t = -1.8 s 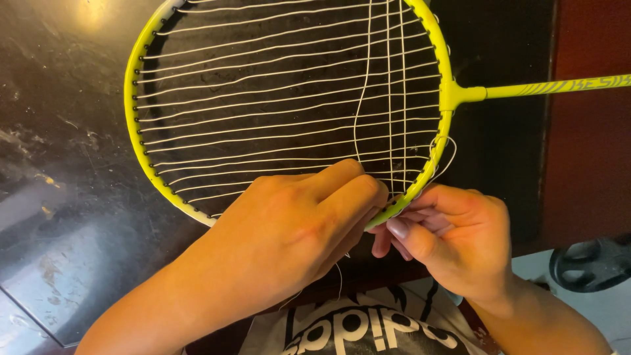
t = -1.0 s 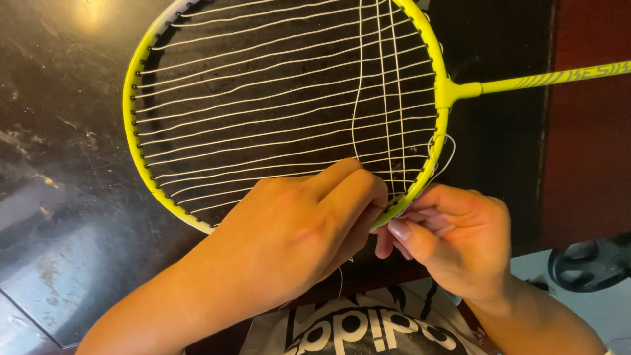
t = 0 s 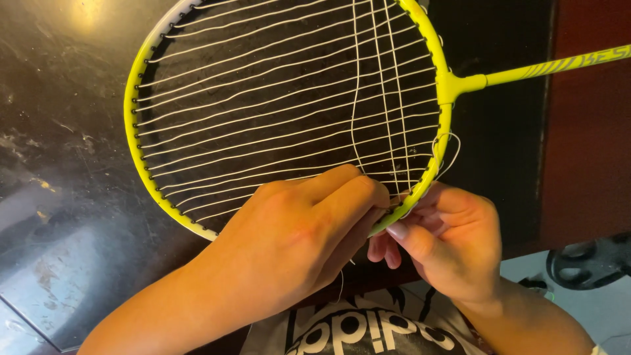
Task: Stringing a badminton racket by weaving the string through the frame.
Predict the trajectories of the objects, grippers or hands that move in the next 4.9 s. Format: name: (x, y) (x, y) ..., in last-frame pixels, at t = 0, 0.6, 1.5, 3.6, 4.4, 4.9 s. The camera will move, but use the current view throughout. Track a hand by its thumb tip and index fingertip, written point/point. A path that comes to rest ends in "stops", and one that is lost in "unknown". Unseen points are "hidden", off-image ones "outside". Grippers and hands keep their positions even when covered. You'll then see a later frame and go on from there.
yellow and white badminton racket: (293, 108) (290, 107) (282, 107) (293, 79) (285, 75) (281, 95)
long white racket string: (359, 163) (360, 167) (363, 208) (362, 230) (406, 157) (404, 232)
left hand: (376, 239)/(372, 215) (366, 238)/(385, 216) (370, 243)/(371, 205) outside outside outside/(119, 12)
right hand: (393, 222)/(383, 208) (395, 221)/(388, 208) (388, 213)/(398, 195) (547, 263)/(555, 253) (608, 221)/(607, 215) (502, 267)/(502, 264)

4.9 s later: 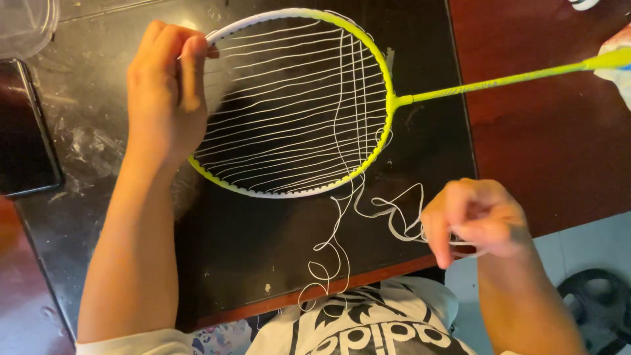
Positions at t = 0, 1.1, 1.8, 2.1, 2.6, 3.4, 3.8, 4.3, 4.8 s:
yellow and white badminton racket: (293, 104) (278, 169) (284, 215) (270, 216) (272, 212) stops
long white racket string: (385, 212) (374, 137) (377, 141) (385, 78) (352, 98) (345, 109) (407, 80) (331, 114) (375, 100)
left hand: (198, 38)/(207, 55) (216, 255)/(226, 243) (258, 120)/(248, 139) (243, 125)/(232, 146) (251, 127)/(231, 146) stops
right hand: (459, 228)/(460, 228) (372, 109)/(368, 109) (335, 147)/(340, 150) (423, 34)/(430, 41) (326, 151)/(322, 141) (326, 155)/(324, 142) (480, 12)/(482, 11) (324, 154)/(320, 141) unknown

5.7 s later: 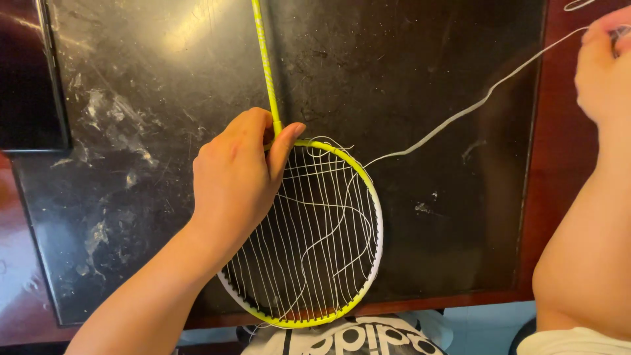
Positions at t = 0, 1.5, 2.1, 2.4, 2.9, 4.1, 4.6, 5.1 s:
yellow and white badminton racket: (299, 227) (285, 232) (283, 239) (274, 235) (273, 234) (282, 239) (279, 239) (288, 232)
long white racket string: (473, 106) (362, 101) (383, 107) (356, 103) (348, 102) (352, 104) (363, 105) (373, 102)
left hand: (298, 128)/(266, 142) (357, 201)/(356, 187) (315, 163)/(298, 108) (350, 220)/(351, 201) (352, 227)/(372, 201) (355, 211)/(343, 200) (348, 206)/(347, 184) (277, 127)/(260, 126)
right hand: (591, 52)/(599, 36) (375, 261)/(354, 158) (526, 133)/(510, 125) (421, 191)/(408, 175) (382, 214)/(354, 187) (369, 210)/(371, 192) (379, 201)/(369, 198) (384, 160)/(379, 150)

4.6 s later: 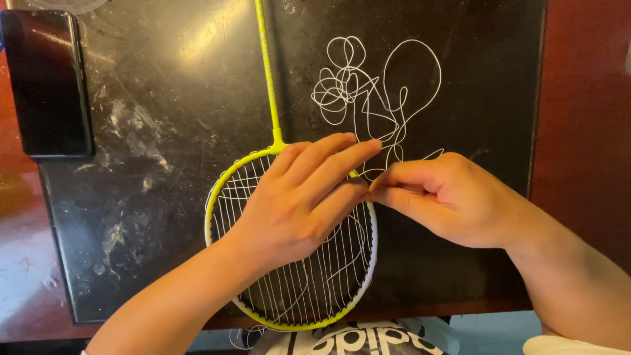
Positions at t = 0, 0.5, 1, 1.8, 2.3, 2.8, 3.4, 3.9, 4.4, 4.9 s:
long white racket string: (373, 104) (382, 102) (415, 101) (462, 100) (438, 85) (438, 213) (450, 160) (461, 109) (472, 129) (456, 97)
left hand: (357, 201)/(356, 179) (288, 125)/(272, 124) (283, 125)/(264, 130) (284, 128)/(265, 133) (286, 126)/(267, 131) (286, 124)/(266, 130) (285, 122)/(264, 128) (288, 126)/(268, 130) stops
right hand: (388, 198)/(378, 195) (393, 159)/(389, 148) unknown

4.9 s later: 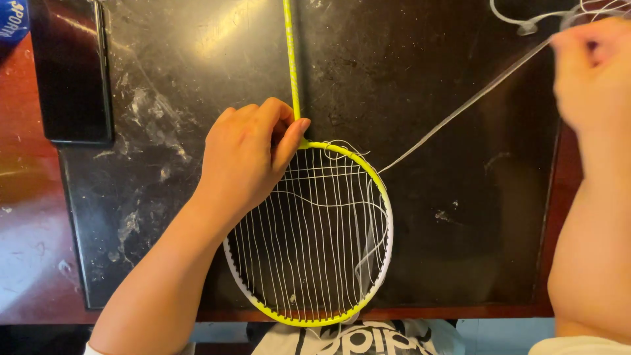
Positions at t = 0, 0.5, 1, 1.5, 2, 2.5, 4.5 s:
yellow and white badminton racket: (307, 226) (307, 228) (307, 228) (309, 229) (308, 229) (309, 228) (328, 232)
long white racket string: (473, 101) (491, 113) (509, 129) (475, 104) (526, 105) (466, 102) (501, 125)
left hand: (305, 121)/(285, 126) (306, 123)/(286, 129) (306, 123)/(286, 128) (308, 125)/(288, 129) (308, 126)/(289, 129) (309, 126)/(289, 130) (347, 171)/(339, 163)
right hand: (558, 67)/(562, 61) (396, 181)/(386, 163) (429, 159)/(439, 131) (401, 176)/(391, 157) (506, 124)/(523, 95) (393, 199)/(388, 166) (626, 207)/outside

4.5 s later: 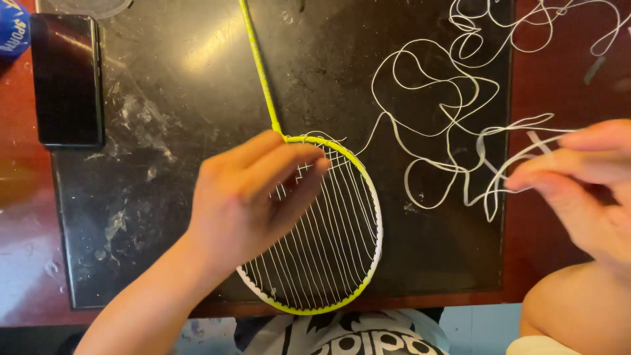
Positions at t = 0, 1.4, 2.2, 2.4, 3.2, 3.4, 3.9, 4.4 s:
yellow and white badminton racket: (306, 219) (314, 219) (320, 210) (321, 210) (321, 228) stops
long white racket string: (458, 118) (430, 89) (421, 91) (419, 93) (418, 98) (409, 100) (407, 102) (405, 104)
left hand: (320, 161)/(313, 154) (374, 182)/(369, 172) (347, 172)/(356, 150) (350, 171)/(353, 155) (356, 206)/(351, 192) (364, 226)/(366, 197) (363, 216)/(359, 195) (363, 231)/(362, 207)
right hand: (567, 183)/(593, 136) (385, 167)/(387, 160) (390, 179)/(394, 172) (389, 182)/(391, 174) (391, 181)/(386, 182) (390, 182)/(385, 181) (392, 185)/(387, 188) (392, 187)/(387, 191)

